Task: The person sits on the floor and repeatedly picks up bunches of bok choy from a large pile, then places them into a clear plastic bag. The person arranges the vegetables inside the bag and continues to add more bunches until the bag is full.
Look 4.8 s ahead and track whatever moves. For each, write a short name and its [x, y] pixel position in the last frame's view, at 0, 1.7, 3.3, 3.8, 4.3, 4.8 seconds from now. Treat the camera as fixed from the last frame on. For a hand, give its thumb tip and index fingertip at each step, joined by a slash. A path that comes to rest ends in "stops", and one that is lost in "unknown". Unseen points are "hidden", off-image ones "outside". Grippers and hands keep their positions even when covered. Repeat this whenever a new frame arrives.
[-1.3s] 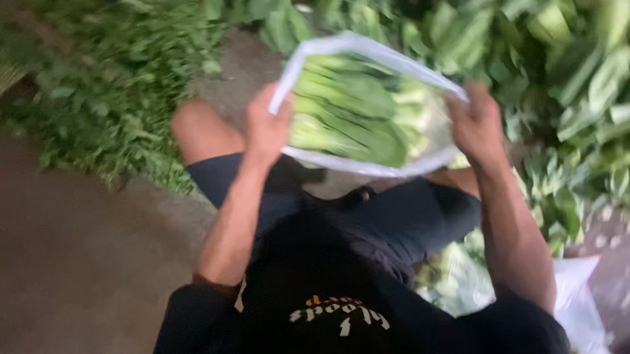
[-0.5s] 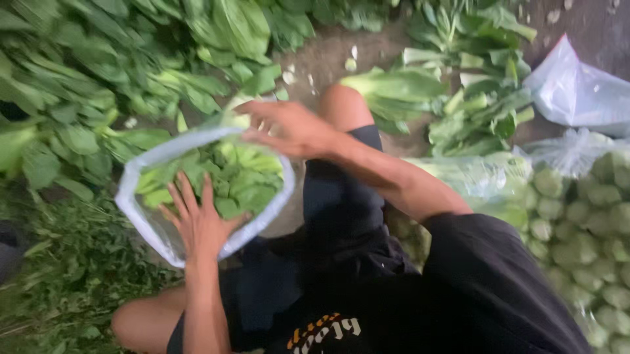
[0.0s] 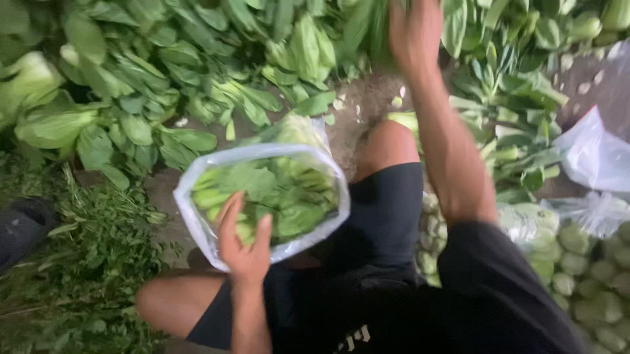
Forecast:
clear plastic bag of bok choy: [264, 197] [268, 177] stops
bunch of bok choy: hidden [227, 213] [223, 246] [209, 265] [165, 197] [214, 250]
left hand: [268, 213]/[238, 193] [206, 217]/[204, 187] [219, 247]/[211, 233] [204, 271]/[192, 251] [170, 199]/[164, 173] [253, 274]/[240, 236]

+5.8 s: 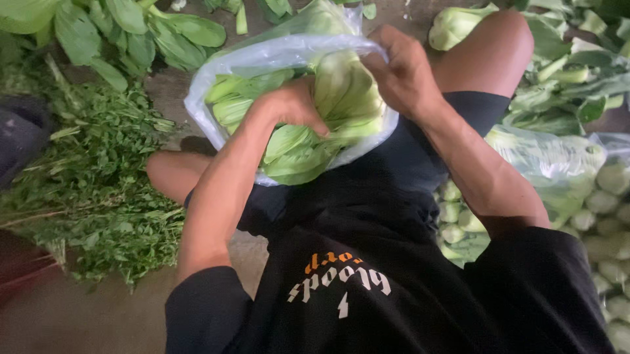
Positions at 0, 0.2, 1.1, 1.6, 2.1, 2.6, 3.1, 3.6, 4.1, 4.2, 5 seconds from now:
clear plastic bag of bok choy: [293, 103] [296, 96] [282, 89] [279, 96] [278, 92] [287, 91] [290, 83] [294, 74] [297, 71] [285, 68] [263, 68]
bunch of bok choy: [325, 123] [322, 114] [300, 103] [291, 102] [276, 117] [292, 98] [301, 88] [304, 78] [277, 83] stops
left hand: [325, 134]/[325, 91] [328, 95]/[308, 54] [344, 65]/[334, 41] [339, 132]/[351, 111] [327, 133]/[325, 112] [360, 111]/[334, 69] [329, 35]/[327, 19] [308, 19]/[307, 5] [197, 124]/[189, 126] [190, 125]/[183, 123] [208, 153]/[205, 139]
right hand: [365, 52]/[370, 51] [362, 54]/[371, 52] [351, 43]/[354, 39] [364, 127]/[371, 123] [335, 154]/[328, 158] [353, 58]/[368, 38] [320, 6]/[327, 3] outside outside outside [273, 131]/[243, 119]

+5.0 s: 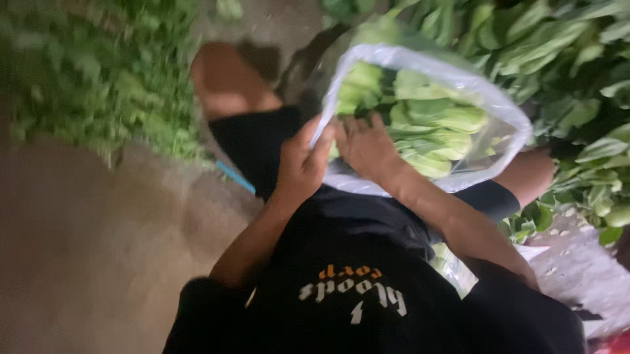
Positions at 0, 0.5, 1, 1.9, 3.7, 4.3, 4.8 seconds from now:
clear plastic bag of bok choy: [418, 113] [383, 136] [381, 130] [421, 94] [417, 129] stops
bunch of bok choy: hidden hidden hidden hidden outside [552, 41] [465, 111]
left hand: [329, 132]/[329, 115] [318, 146]/[310, 129] [316, 130]/[301, 111] [345, 97]/[347, 81] outside [577, 66]/outside [474, 119]/[476, 74]

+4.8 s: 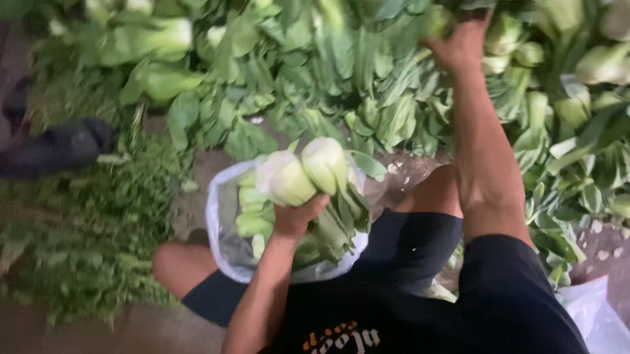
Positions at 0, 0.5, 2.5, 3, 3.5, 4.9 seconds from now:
bunch of bok choy: [315, 197] [302, 188] [281, 244] [318, 229] [329, 229] [275, 212]
left hand: [323, 200]/[310, 170] [322, 197]/[305, 165] [279, 244]/[292, 222] [277, 223]/[294, 216] [314, 246]/[310, 214] [243, 175]/[234, 171]
right hand: [422, 29]/outside [399, 140]/[475, 100] unknown

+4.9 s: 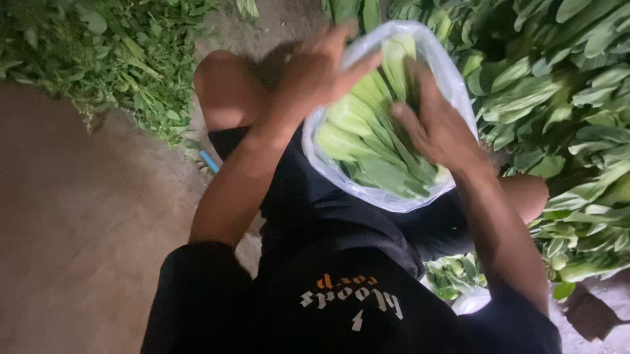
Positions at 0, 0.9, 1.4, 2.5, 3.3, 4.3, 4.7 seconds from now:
clear plastic bag of bok choy: [392, 118] [389, 116] [392, 120] [394, 130] [376, 144] [385, 140] [385, 140]
bunch of bok choy: [379, 128] [389, 116] [391, 120] [384, 126] [356, 143] [372, 140] [372, 140]
left hand: [375, 62]/[354, 45] [319, 133]/[315, 111] [321, 130]/[325, 116] [319, 147]/[315, 109] [341, 177]/[377, 107] [368, 155]/[384, 102] [401, 22]/outside
right hand: [388, 122]/[413, 60] [341, 162]/[340, 130] [353, 142]/[356, 107] [349, 181]/[350, 152] [437, 194]/[448, 190] unknown

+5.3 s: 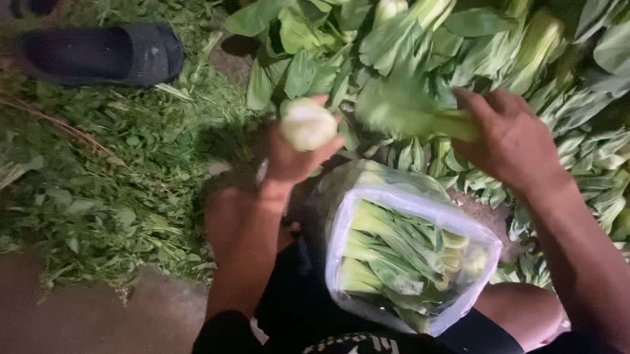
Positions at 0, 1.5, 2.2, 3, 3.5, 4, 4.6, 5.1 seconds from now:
clear plastic bag of bok choy: [406, 251] [406, 251] [406, 251] [406, 251] [406, 251] [406, 251] [406, 251] [368, 257]
bunch of bok choy: [309, 128] [312, 111] [318, 129] [258, 147] [331, 157] [372, 247] [329, 261] [383, 280]
left hand: [339, 144]/[320, 104] [318, 134]/[309, 103] [326, 156]/[307, 115] [272, 155]/[258, 119] [312, 172]/[310, 132] [348, 260]/[358, 223] [321, 303]/[330, 246] [369, 299]/[391, 263]
right hand: [452, 144]/[455, 97] [325, 125]/[375, 65] [347, 132]/[379, 81] [367, 11]/outside [395, 170]/[468, 152] [431, 296]/[456, 264] [418, 297]/[457, 291] [450, 282]/[448, 286]

